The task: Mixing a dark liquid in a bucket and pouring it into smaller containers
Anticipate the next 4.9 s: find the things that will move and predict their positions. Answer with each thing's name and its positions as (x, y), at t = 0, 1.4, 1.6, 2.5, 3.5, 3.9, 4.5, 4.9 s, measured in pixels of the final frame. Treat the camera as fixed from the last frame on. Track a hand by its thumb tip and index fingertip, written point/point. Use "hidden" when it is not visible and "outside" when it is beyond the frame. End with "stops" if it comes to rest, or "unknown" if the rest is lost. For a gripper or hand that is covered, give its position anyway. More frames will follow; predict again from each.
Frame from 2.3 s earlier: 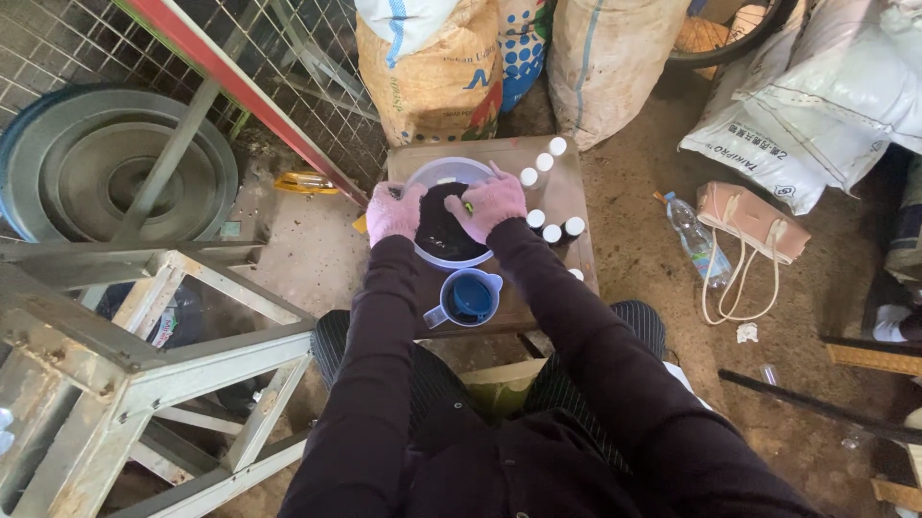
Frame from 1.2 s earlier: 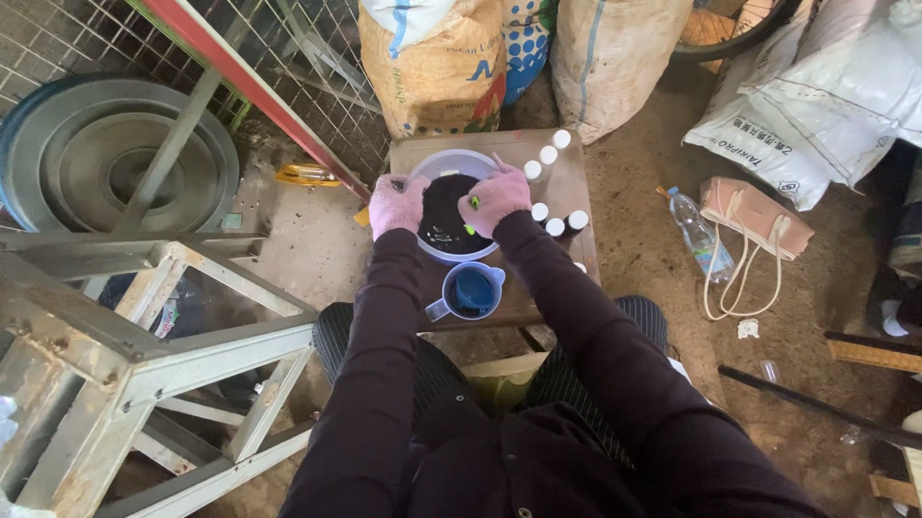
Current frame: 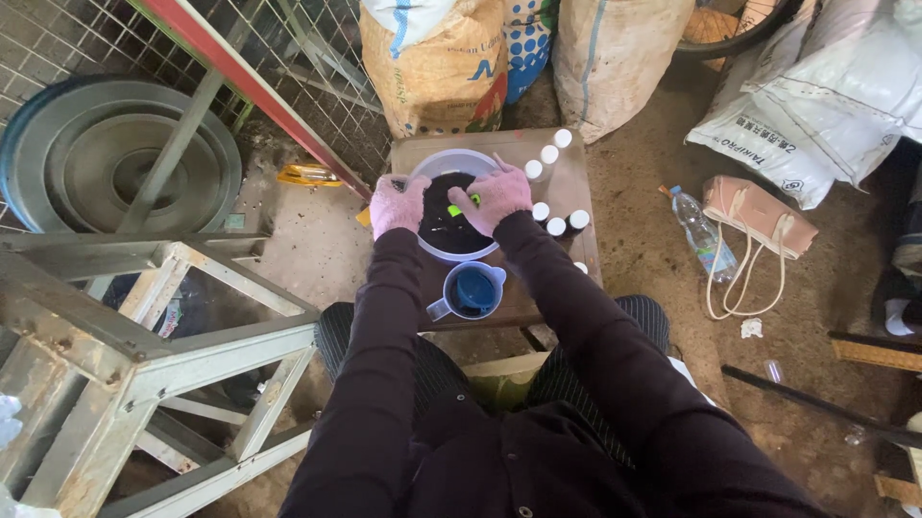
green plastic ladle: (457, 209) (472, 201) (474, 197) (462, 213) (471, 211) (464, 211) (457, 212) (460, 205)

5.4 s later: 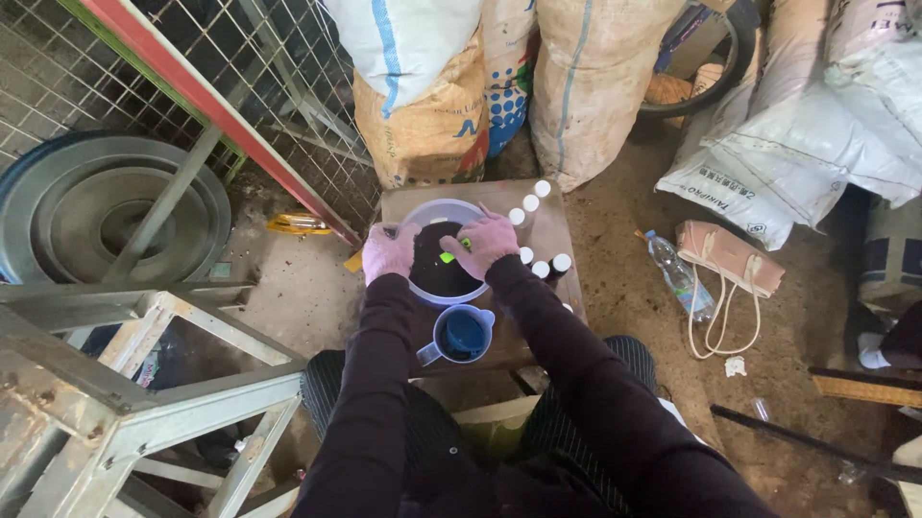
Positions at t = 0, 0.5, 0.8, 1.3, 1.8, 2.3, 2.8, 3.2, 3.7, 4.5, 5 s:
green plastic ladle: (449, 256) (464, 246) (447, 253) (463, 246) (455, 259) (467, 242) (453, 252) (463, 248) (452, 253) (462, 245) (456, 252)

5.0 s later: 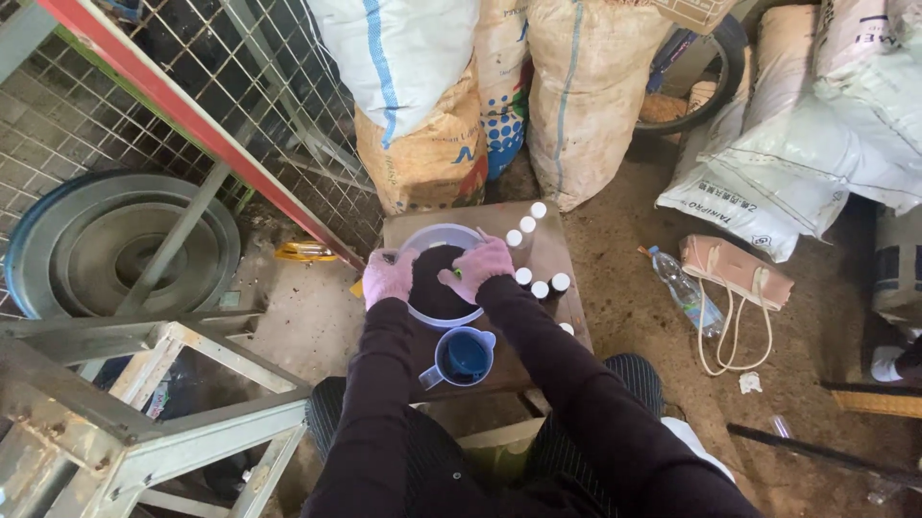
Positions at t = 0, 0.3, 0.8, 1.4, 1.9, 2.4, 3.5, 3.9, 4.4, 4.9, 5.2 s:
green plastic ladle: (455, 273) (458, 270) (460, 284) (447, 281) (462, 269) (461, 275) (448, 279) (462, 274) (459, 292) (449, 287) (462, 274)

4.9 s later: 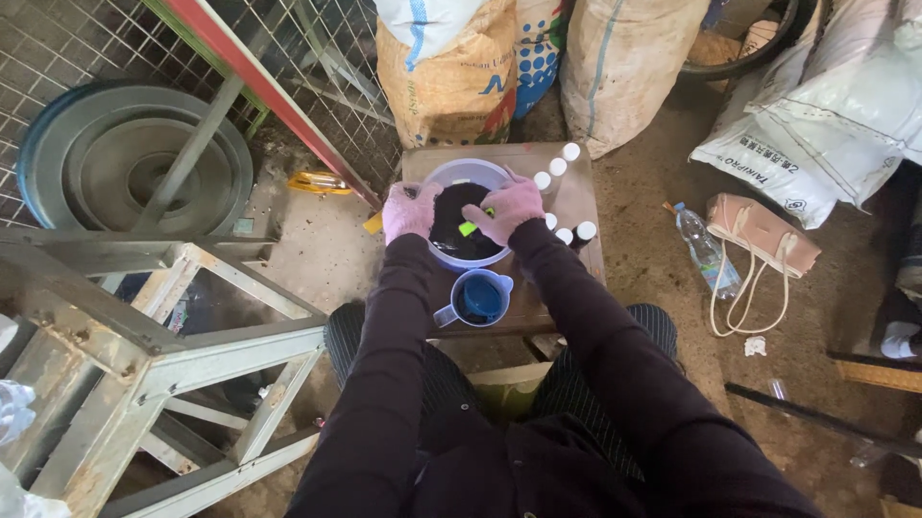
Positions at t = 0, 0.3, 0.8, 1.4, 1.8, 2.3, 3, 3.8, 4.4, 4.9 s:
green plastic ladle: (470, 226) (484, 213) (483, 216) (480, 233) (474, 213) (492, 209) (482, 219) hidden hidden (534, 302)
left hand: (438, 187)/(420, 193) (438, 186)/(419, 192) (440, 185)/(419, 195) (438, 188)/(421, 194) (438, 187)/(419, 193) (428, 194)/(420, 199) (423, 205)/(413, 201) unknown
right hand: (465, 206)/(482, 218) (477, 206)/(489, 215) (475, 208)/(487, 220) (472, 214)/(483, 217) (468, 203)/(484, 214) (472, 198)/(489, 215) (482, 201)/(504, 223) unknown

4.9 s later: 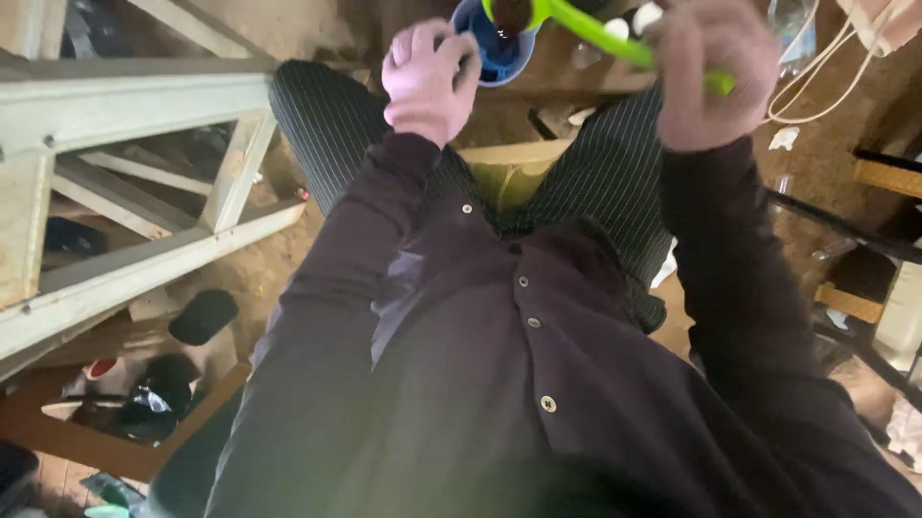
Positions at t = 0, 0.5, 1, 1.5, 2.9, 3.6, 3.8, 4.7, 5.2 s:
green plastic ladle: (591, 32) (578, 64) (595, 74) (606, 74) (634, 72) (782, 71) (787, 67) (743, 62) (694, 51)
blue plastic funnel: (498, 46) (501, 47) (509, 49) (501, 51) (497, 14) (589, 18) (602, 21) (588, 33) (588, 33)
left hand: (470, 54)/(469, 55) (476, 52)/(485, 49) outside/(439, 4) (454, 15)/(467, 28) (469, 32)/(486, 25) (552, 25)/(565, 15) (550, 34)/(570, 26) (544, 45)/(557, 34) (526, 76)/(529, 53)
right hand: (693, 22)/(684, 68) (598, 133)/(633, 129) (621, 126)/(655, 144) (646, 112)/(666, 140) (693, 92)/(690, 132) (890, 92)/(831, 101) (906, 93)/(845, 120) (848, 81)/(811, 111) (783, 57)/(759, 87)

